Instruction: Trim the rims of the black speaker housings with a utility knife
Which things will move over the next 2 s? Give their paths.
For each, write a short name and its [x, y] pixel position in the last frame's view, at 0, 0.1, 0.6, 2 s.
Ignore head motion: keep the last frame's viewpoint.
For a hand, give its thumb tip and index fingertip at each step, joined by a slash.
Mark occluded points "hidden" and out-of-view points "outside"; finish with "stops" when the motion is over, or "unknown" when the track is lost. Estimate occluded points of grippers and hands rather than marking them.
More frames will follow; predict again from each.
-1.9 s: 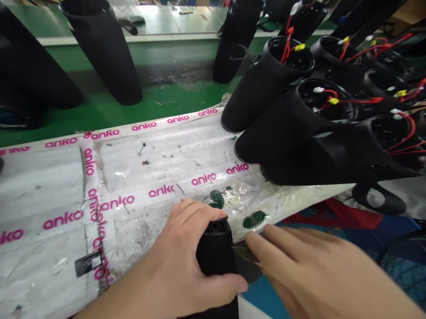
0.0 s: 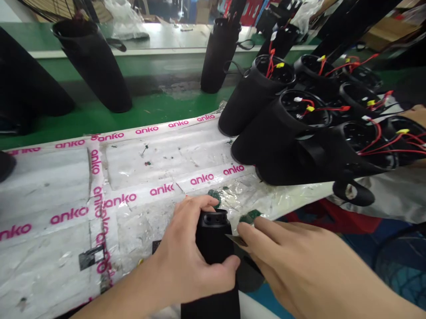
black speaker housing: [213, 261] [215, 260] [219, 250] [194, 272]
blue utility knife: [248, 248] [236, 242] hidden [251, 242]
left hand: [227, 252]/[216, 203] [227, 251]/[219, 205] [227, 251]/[224, 209] [184, 244]/[189, 211]
right hand: [267, 248]/[242, 245] [260, 246]/[235, 240] [260, 252]/[240, 247] [240, 250]/[235, 235]

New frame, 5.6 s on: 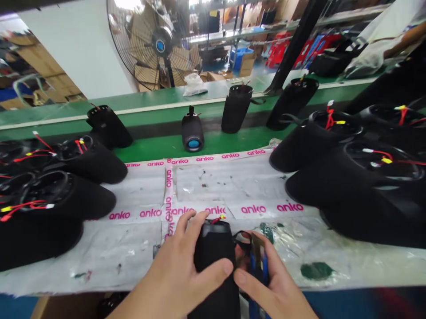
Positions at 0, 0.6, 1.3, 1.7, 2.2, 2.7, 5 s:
black speaker housing: [214, 270] [230, 281] [255, 268] [258, 268] [237, 291] [239, 280] [239, 282]
blue utility knife: [258, 270] [282, 293] [295, 274] [293, 276] [268, 291] [270, 286] [285, 293]
left hand: [225, 262]/[207, 215] [241, 281]/[232, 229] [243, 284]/[258, 235] [245, 283]/[262, 239] [231, 305]/[244, 259] [245, 301]/[255, 261] [249, 301]/[241, 236]
right hand: [240, 264]/[244, 238] [258, 267]/[260, 238] [306, 283]/[271, 255] [298, 280]/[267, 262] [285, 306]/[252, 279] [280, 309]/[255, 282] [262, 289]/[257, 269]

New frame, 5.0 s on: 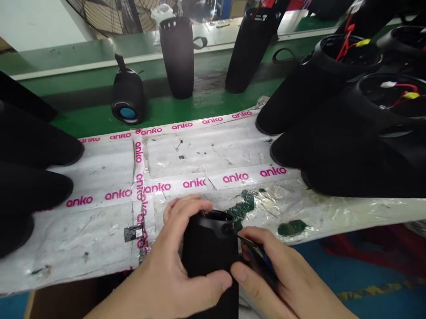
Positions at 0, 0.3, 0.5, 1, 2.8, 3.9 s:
black speaker housing: [210, 264] [224, 266] [237, 273] [204, 268] [204, 269] [231, 270]
blue utility knife: [261, 260] [278, 265] [289, 268] [252, 264] [273, 264] [283, 264]
left hand: [223, 272]/[215, 209] [217, 295]/[209, 200] [247, 317]/[231, 210] [215, 271]/[218, 218] [207, 296]/[194, 205] [242, 313]/[209, 201]

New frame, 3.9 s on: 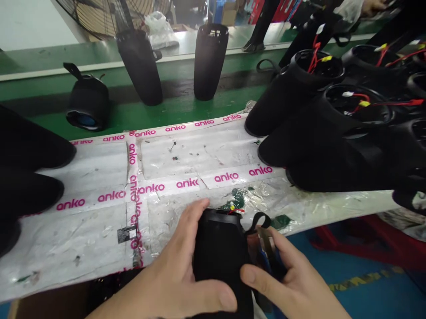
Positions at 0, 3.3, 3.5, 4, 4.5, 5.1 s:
black speaker housing: [141, 68] [185, 254] [209, 243] [213, 246] [194, 268] [196, 259]
blue utility knife: [268, 255] [223, 253] [257, 244] [258, 254] [232, 261] [236, 248]
left hand: [230, 302]/[200, 200] [192, 242]/[166, 193] [196, 232]/[178, 185] [218, 239]/[188, 190] [200, 264]/[190, 216] [200, 271]/[188, 210]
right hand: [237, 257]/[237, 232] [202, 264]/[208, 224] [235, 233]/[237, 220] [223, 273]/[234, 227] [247, 261]/[224, 250] [244, 250]/[220, 238]

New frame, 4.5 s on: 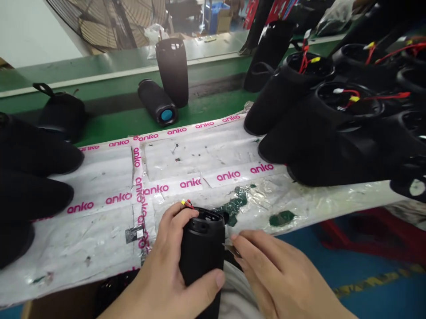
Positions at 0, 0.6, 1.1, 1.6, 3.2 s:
black speaker housing: [202, 261] [203, 255] [209, 250] [204, 256] [201, 263]
blue utility knife: [238, 254] [242, 241] [243, 242] hidden [262, 250]
left hand: [207, 259]/[196, 213] [208, 267]/[194, 207] [210, 268]/[209, 210] [212, 257]/[200, 213] [206, 255]/[197, 201]
right hand: [253, 254]/[230, 244] [250, 243]/[226, 232] [247, 244]/[228, 230] [263, 251]/[238, 235] [236, 260]/[238, 237]

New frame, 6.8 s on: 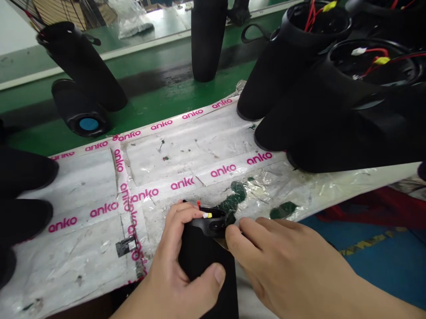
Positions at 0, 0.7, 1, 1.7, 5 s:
black speaker housing: [208, 261] [207, 260] [203, 269] [220, 266] hidden
black speaker housing: [85, 66] [85, 66] [85, 66] [85, 66] [192, 252]
blue utility knife: hidden hidden hidden [270, 255] [249, 235]
left hand: [209, 258]/[207, 218] [209, 254]/[208, 215] [206, 253]/[199, 219] [224, 294]/[175, 202] [209, 253]/[206, 211]
right hand: [259, 257]/[237, 250] [262, 255]/[239, 251] [295, 239]/[277, 246] [247, 263]/[232, 228] [258, 237]/[228, 224]

